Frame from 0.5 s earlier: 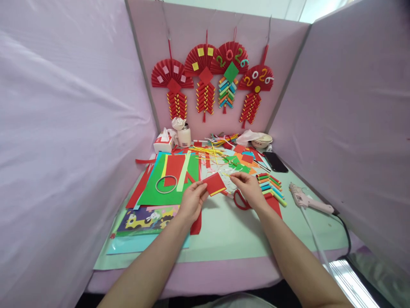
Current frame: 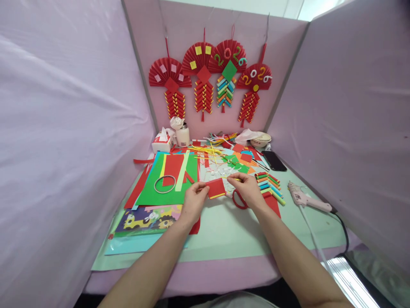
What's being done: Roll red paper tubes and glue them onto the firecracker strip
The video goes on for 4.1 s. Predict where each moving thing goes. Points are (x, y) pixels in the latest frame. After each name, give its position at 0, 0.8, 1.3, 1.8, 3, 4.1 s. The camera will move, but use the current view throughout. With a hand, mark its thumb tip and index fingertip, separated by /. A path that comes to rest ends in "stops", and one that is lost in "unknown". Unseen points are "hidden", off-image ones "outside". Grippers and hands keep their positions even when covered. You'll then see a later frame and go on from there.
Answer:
red paper piece with yellow trim: (216, 188) (215, 193) (215, 193) (215, 194) (216, 189) (216, 197)
thin yellow paper strip: (230, 178) (218, 187) (218, 187) (218, 187) (218, 182) (215, 186)
right hand: (228, 178)/(228, 180) (216, 187)/(214, 188) (217, 186)/(216, 188) (217, 186)/(218, 190) (227, 182)/(226, 184) (223, 186)/(223, 187)

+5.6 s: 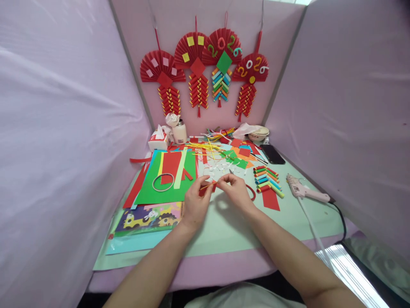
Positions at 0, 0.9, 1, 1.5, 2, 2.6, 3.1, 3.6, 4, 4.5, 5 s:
red paper piece with yellow trim: (208, 188) (211, 193) (213, 194) (213, 192) (220, 187) (218, 179) (219, 174) (211, 180) (213, 181) (217, 187) (224, 209)
thin yellow paper strip: (210, 184) (205, 184) (208, 185) (212, 182) (218, 179) hidden hidden hidden hidden hidden hidden
slim red rolling rod: hidden hidden hidden hidden hidden (225, 187) (225, 187) (223, 187) (230, 170) (219, 190) (225, 212)
left hand: (212, 186)/(209, 176) (211, 184)/(206, 177) (213, 184)/(207, 178) (212, 184)/(207, 176) (208, 179)/(207, 174) (209, 183)/(213, 181) (213, 185)/(204, 167) (214, 186)/(211, 175) (218, 189)/(215, 177) (225, 196)/(223, 186) (223, 216)/(224, 201)
right hand: (221, 182)/(220, 185) (215, 181)/(214, 182) (216, 183)/(215, 185) (219, 183)/(218, 185) (227, 177)/(224, 181) (231, 177)/(227, 171) (230, 177)/(226, 173) (225, 185)/(225, 184) (231, 177)/(230, 176) (231, 196)/(223, 189) (234, 216)/(229, 212)

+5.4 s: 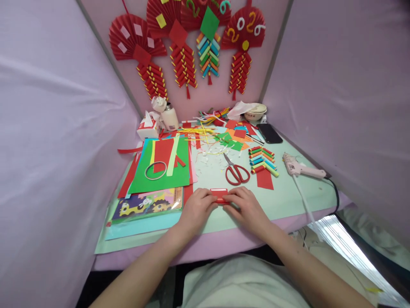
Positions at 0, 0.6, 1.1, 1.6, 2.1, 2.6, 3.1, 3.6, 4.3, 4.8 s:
left hand: (218, 203)/(219, 201) (216, 195)/(216, 200) (217, 204)/(219, 199) (215, 199)/(218, 197) (215, 198)/(216, 196) (214, 195)/(216, 195) (212, 197)/(216, 189) (211, 197)/(213, 185) (219, 203)/(215, 188) (222, 204)/(214, 187)
right hand: (227, 205)/(223, 200) (226, 195)/(225, 196) (224, 196)/(223, 197) (220, 197)/(223, 197) (220, 194)/(224, 196) (220, 192)/(224, 193) (225, 192)/(223, 192) (227, 195)/(222, 189) (230, 201)/(222, 189) (228, 202)/(221, 189)

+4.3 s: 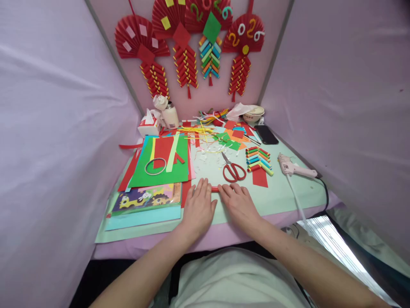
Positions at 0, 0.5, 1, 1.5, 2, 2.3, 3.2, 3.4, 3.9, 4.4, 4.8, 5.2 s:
red paper piece with yellow trim: (215, 189) (215, 189) (215, 189) (214, 189) (214, 188) (215, 187) (203, 165) (203, 168) (212, 181) (199, 169) (191, 165) (200, 162)
slim red rolling rod: hidden hidden hidden hidden hidden hidden hidden hidden (208, 195) (204, 174) (208, 170) (213, 171)
left hand: (216, 198)/(212, 184) (218, 199)/(212, 183) (221, 201)/(212, 182) (223, 202)/(212, 182) (222, 202)/(212, 180) (216, 190)/(212, 177) (203, 159)/(203, 160) (205, 163)/(206, 164) (217, 172)/(219, 177) (195, 156)/(197, 159) (189, 156)/(193, 159) (206, 162)/(208, 157)
right hand: (226, 197)/(218, 185) (225, 198)/(218, 185) (224, 197)/(218, 185) (223, 196)/(218, 184) (221, 195)/(218, 184) (222, 191)/(218, 180) (207, 170)/(203, 161) (206, 172)/(207, 154) (215, 165)/(212, 167) (201, 181)/(207, 183) (210, 174)/(214, 171) (206, 171)/(205, 165)

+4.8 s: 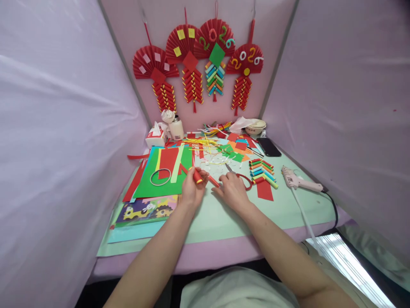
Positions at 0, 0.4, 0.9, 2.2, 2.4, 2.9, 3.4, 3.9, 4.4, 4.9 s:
red paper piece with yellow trim: (197, 176) (206, 173) (207, 176) (207, 178) (207, 177) (206, 179) (207, 178) (210, 175) stops
left hand: (195, 167)/(199, 170) (211, 173)/(214, 169) (217, 176)/(217, 170) (216, 177)/(217, 171) (216, 176)/(217, 170) (211, 172)/(214, 169) (212, 173)/(216, 169) (212, 173)/(216, 168) (209, 174)/(210, 174) (214, 176)/(215, 176)
right hand: (215, 185)/(219, 183) (212, 183)/(211, 177) (214, 184)/(208, 177) (215, 183)/(211, 181) (215, 183)/(211, 180) (217, 180)/(218, 173) (211, 183)/(211, 183) (214, 180)/(213, 180) (220, 176)/(219, 173) (215, 181)/(211, 178)

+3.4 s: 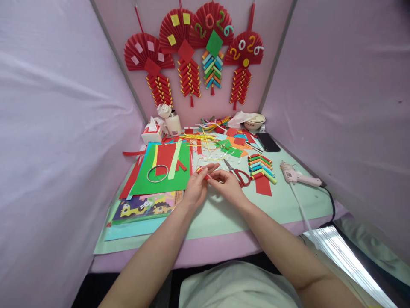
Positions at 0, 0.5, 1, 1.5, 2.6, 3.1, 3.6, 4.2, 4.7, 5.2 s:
red paper piece with yellow trim: (204, 175) (207, 171) (205, 173) (208, 172) (214, 179) stops
left hand: (209, 169)/(214, 165) (209, 169)/(213, 164) (206, 170)/(207, 170) (212, 172)/(213, 172) (217, 176)/(218, 174) (219, 177)/(220, 175) stops
right hand: (208, 179)/(208, 179) (211, 176)/(210, 176) (217, 172)/(216, 169) (213, 177)/(208, 174) (219, 173)/(216, 173) (220, 174)/(218, 174) stops

